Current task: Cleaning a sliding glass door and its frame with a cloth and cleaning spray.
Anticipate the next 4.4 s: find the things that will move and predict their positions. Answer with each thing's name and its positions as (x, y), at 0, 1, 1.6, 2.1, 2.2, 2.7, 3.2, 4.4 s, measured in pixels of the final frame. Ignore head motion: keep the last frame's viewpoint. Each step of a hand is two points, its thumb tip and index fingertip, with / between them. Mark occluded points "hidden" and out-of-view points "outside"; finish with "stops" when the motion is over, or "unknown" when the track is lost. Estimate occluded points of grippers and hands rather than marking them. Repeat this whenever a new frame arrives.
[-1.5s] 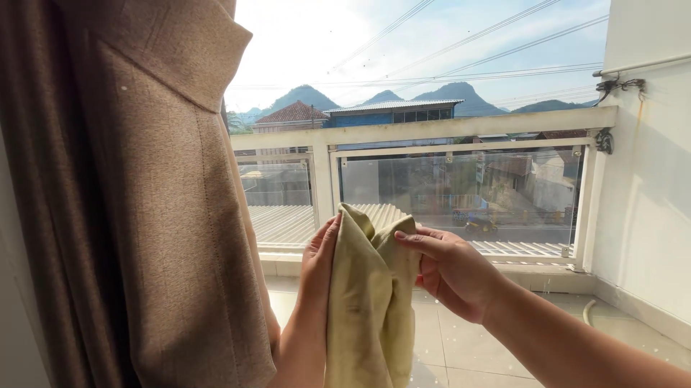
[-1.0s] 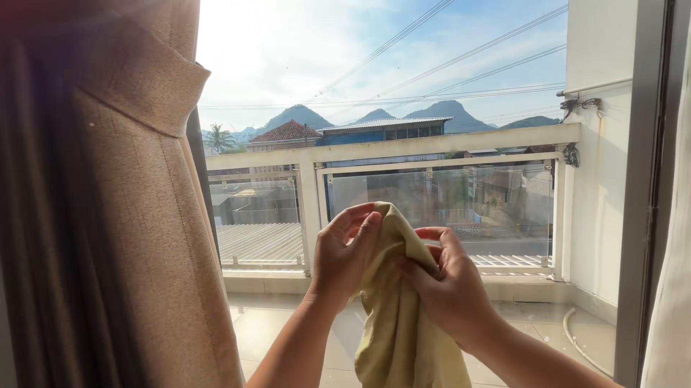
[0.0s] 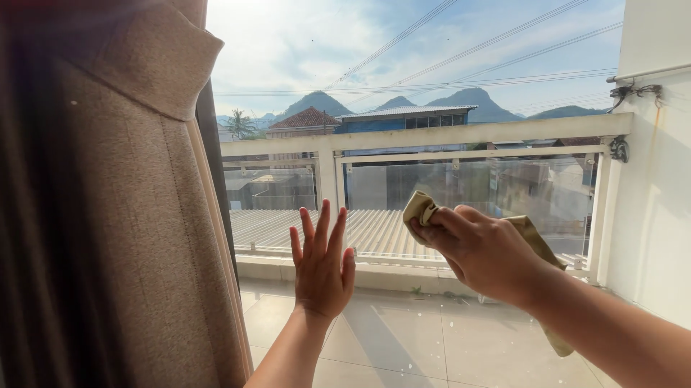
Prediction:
olive-green cleaning cloth: (497, 248) (440, 229) (389, 258) (375, 247) (377, 276) (386, 201) (427, 302) (501, 245)
left hand: (348, 248)/(342, 210) (304, 253)/(287, 215) (245, 290)/(231, 249) (251, 291)/(234, 248) (250, 291)/(234, 247) (240, 286)/(221, 246) (299, 255)/(282, 211) (385, 225)/(367, 186)
right hand: (439, 248)/(418, 227) (379, 186)/(358, 164) (337, 214)/(299, 194) (312, 260)/(293, 241) (316, 297)/(299, 277) (329, 154)/(303, 128) (389, 346)/(349, 322) (469, 268)/(423, 228)

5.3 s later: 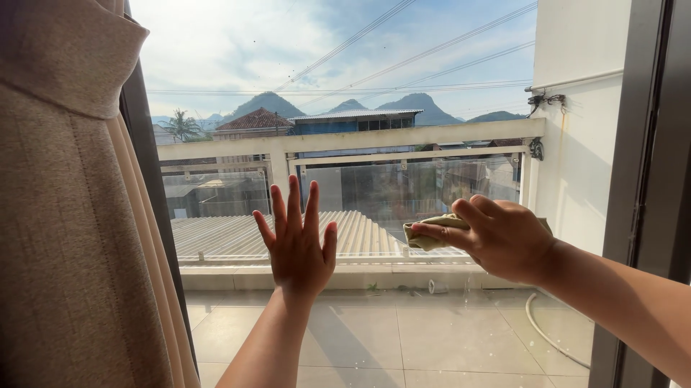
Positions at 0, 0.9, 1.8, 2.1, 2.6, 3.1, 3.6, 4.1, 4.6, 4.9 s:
olive-green cleaning cloth: (453, 231) (501, 293) (567, 286) (542, 302) (554, 261) (523, 286) (525, 260) (603, 300) (545, 310) (582, 289)
left hand: (331, 221)/(313, 184) (345, 216)/(326, 175) (426, 230)/(426, 187) (427, 228)/(426, 186) (427, 227)/(425, 183) (500, 255)/(470, 212) (491, 208)/(478, 205) (519, 197)/(511, 186) (567, 241)/(584, 204) (550, 220)/(551, 184)
right hand: (452, 234)/(417, 226) (476, 319)/(460, 303) (518, 234)/(535, 183) (511, 253)/(500, 215) (502, 209)/(471, 192) (509, 214)/(498, 169) (603, 210)/(603, 185) (626, 202)/(606, 219) (587, 270)/(549, 261) (604, 219)/(604, 210)

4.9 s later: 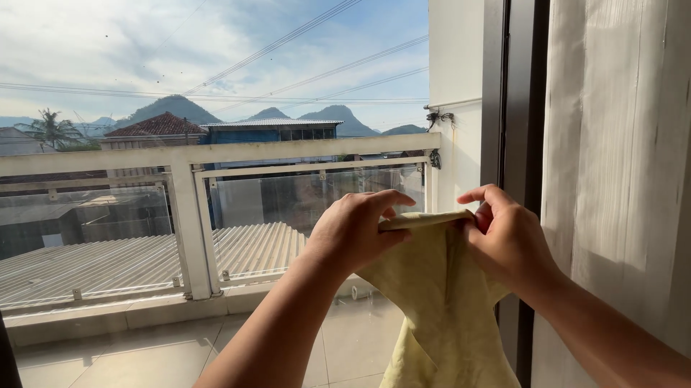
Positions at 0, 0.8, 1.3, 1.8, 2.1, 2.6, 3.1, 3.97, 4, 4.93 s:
olive-green cleaning cloth: (441, 296) (439, 278) (432, 351) (455, 258) (460, 289) (470, 289) (463, 346) (470, 242) (468, 238) (454, 275)
left hand: (410, 237)/(410, 203) (378, 238)/(392, 194) (375, 245)/(389, 202) (374, 251)/(386, 206) (376, 250)/(388, 203) (378, 251)/(390, 206) (374, 251)/(388, 207) (365, 249)/(376, 198) (364, 250)/(376, 199) (360, 221)/(370, 176)
right hand: (456, 230)/(457, 222) (424, 250)/(414, 220) (436, 361)/(418, 332) (431, 209)/(475, 171) (450, 246)/(476, 205) (436, 221)/(475, 177) (463, 324)/(476, 283) (447, 202)/(466, 164) (443, 204)/(465, 162) (434, 248)/(437, 201)

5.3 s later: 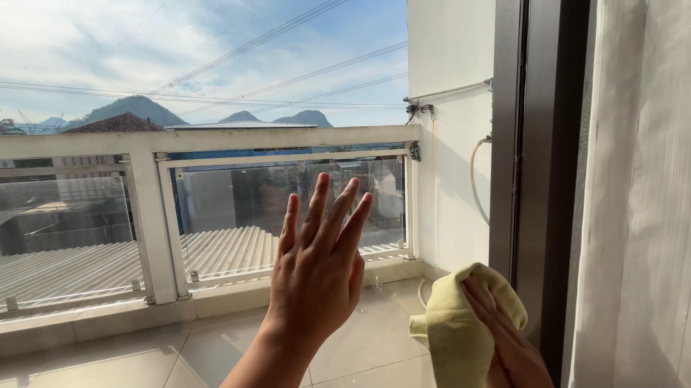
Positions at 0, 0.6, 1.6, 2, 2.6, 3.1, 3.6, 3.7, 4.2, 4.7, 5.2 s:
olive-green cleaning cloth: (460, 258) (429, 276) (403, 304) (366, 385) (311, 314) (315, 317) (255, 281) (249, 289) (238, 298) outside (169, 263)
left hand: (351, 249)/(365, 195) (314, 275)/(310, 221) (296, 285)/(286, 234) (264, 303)/(277, 250) (200, 301)/(194, 245) (167, 314)/(148, 262) (123, 308)/(89, 255) (115, 314)/(78, 259) (79, 320)/(40, 261) (27, 306)/outside outside

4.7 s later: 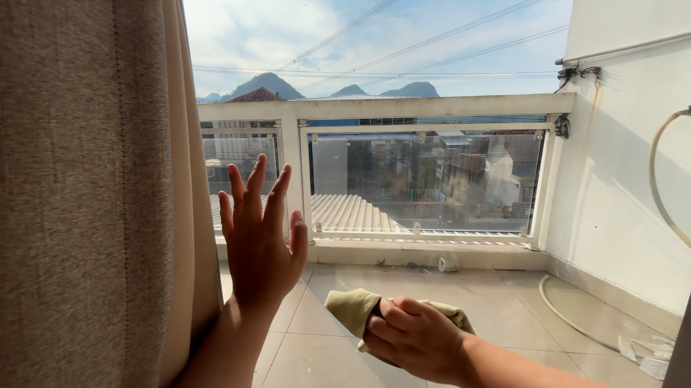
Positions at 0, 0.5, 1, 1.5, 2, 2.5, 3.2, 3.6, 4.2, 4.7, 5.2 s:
olive-green cleaning cloth: (389, 318) (382, 199) (343, 282) (366, 253) (293, 285) (317, 245) (275, 374) (287, 148) (289, 385) (244, 193) (266, 355)
left hand: (294, 213)/(285, 170) (230, 238)/(225, 194) (215, 239)/(214, 195) (220, 245)/(212, 198) (214, 244)/(209, 194) (214, 248)/(217, 201) (212, 252)/(215, 204) (209, 250)/(217, 202) (204, 255)/(204, 206) (197, 258)/(190, 203) (207, 266)/(201, 212)
right hand: (372, 345)/(365, 317) (365, 181)/(382, 120) (349, 297)/(341, 279) (344, 216)/(327, 194) (310, 280)/(302, 269) (303, 215)/(293, 200) (270, 365)/(259, 350) (287, 137)/(279, 111) outside/(260, 387) (256, 174)/(244, 150) (253, 368)/(243, 348)

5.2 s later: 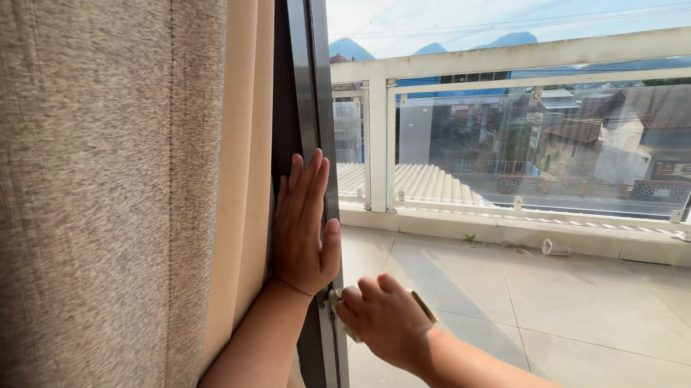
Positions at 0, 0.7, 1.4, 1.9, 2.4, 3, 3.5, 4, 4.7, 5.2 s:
olive-green cleaning cloth: (373, 309) outside hidden hidden hidden hidden outside outside (625, 306) (552, 301)
left hand: (331, 216)/(323, 160) outside unknown
right hand: (360, 320)/(350, 301) outside unknown

